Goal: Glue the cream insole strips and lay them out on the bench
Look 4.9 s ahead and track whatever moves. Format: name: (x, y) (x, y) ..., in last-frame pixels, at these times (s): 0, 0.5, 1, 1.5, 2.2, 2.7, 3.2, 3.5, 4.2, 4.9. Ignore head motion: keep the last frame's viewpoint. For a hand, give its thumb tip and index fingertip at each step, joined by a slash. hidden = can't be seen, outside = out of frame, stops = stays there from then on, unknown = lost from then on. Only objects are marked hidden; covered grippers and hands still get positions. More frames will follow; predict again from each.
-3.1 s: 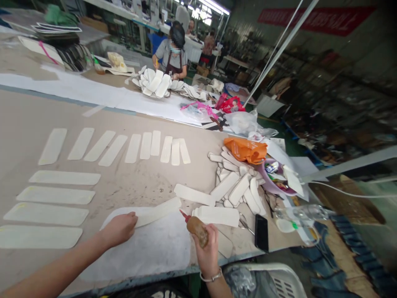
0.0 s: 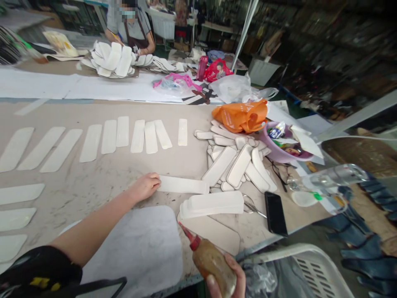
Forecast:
glue bottle with red nozzle: (212, 263) (213, 297) outside outside outside (164, 280) outside outside outside outside
cream insole strip: (182, 185) (166, 189) (125, 256) (125, 254) (124, 255) (124, 253) (127, 255) (127, 254) (127, 254) (125, 259)
left hand: (160, 184)/(160, 188) (136, 204)/(138, 205) outside/(88, 291) outside/(79, 294) outside/(81, 295) outside/(84, 291) outside/(85, 290) outside/(86, 290) outside/(86, 290) outside/(82, 296)
right hand: (211, 275)/(225, 263) outside/(232, 292) outside outside outside (168, 286)/(169, 284) outside outside outside outside

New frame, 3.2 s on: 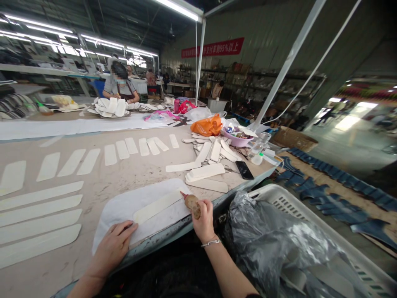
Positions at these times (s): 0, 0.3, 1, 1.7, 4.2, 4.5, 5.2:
glue bottle with red nozzle: (192, 204) (190, 215) (194, 211) (170, 227) (204, 185) (207, 189) (194, 188)
cream insole strip: (158, 206) (158, 205) (159, 206) (159, 206) hidden (159, 199) (119, 169)
right hand: (195, 211)/(196, 202) (193, 221)/(195, 212) (196, 217)/(198, 209) (176, 233)/(175, 222) (207, 187)/(211, 182) (210, 189)/(213, 184) (198, 188)/(201, 184)

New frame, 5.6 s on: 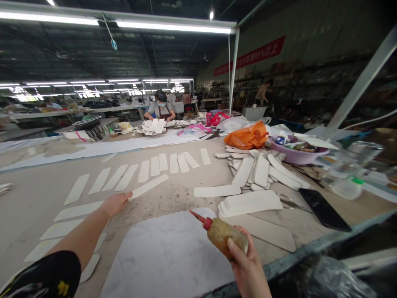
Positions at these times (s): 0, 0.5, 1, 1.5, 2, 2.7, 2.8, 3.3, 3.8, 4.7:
glue bottle with red nozzle: (225, 237) (235, 239) (252, 240) (252, 246) (208, 263) (194, 268) (193, 268) (186, 271) (165, 280) (192, 266)
cream insole strip: (217, 191) (217, 191) (207, 203) (194, 219) (167, 262) (170, 250) (171, 249) stops
left hand: (126, 200)/(128, 201) (138, 190)/(139, 187) unknown
right hand: (231, 240)/(236, 229) (244, 244)/(247, 233) (263, 246)/(264, 235) (261, 253)/(263, 238) (213, 272)/(221, 251) (197, 276)/(207, 252) (196, 277)/(205, 253) (187, 283)/(199, 258) (170, 292)/(171, 271) (204, 281)/(195, 260)

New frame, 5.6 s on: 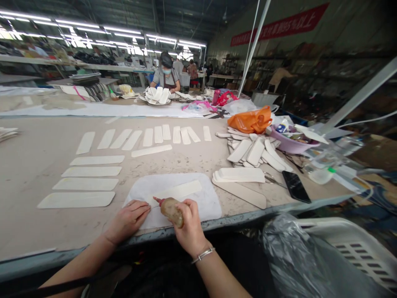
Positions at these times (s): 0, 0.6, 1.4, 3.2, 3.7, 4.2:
glue bottle with red nozzle: (171, 210) (174, 216) (192, 209) (213, 198) (226, 197) (250, 199)
cream insole strip: (175, 193) (176, 193) (174, 193) (155, 157) hidden hidden
left hand: (147, 211)/(151, 208) (147, 212)/(151, 209) (147, 212)/(150, 208) (135, 163)/(134, 165) unknown
right hand: (176, 219)/(176, 205) (182, 227)/(178, 211) (197, 219)/(198, 206) (214, 204)/(221, 195) (222, 205)/(234, 196) (244, 204)/(260, 201)

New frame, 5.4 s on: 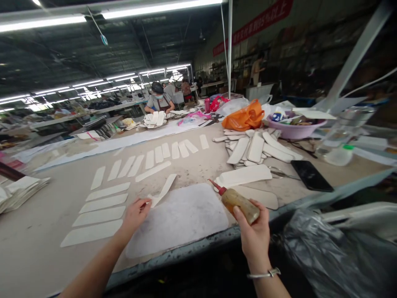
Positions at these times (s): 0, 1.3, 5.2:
glue bottle with red nozzle: (238, 204) (236, 205) (253, 204)
cream insole strip: (163, 191) (153, 185) (155, 176)
left hand: (150, 203)/(151, 201) (133, 191)/(134, 192) unknown
right hand: (237, 208)/(251, 202) (235, 208)/(248, 202) (260, 206)/(267, 204)

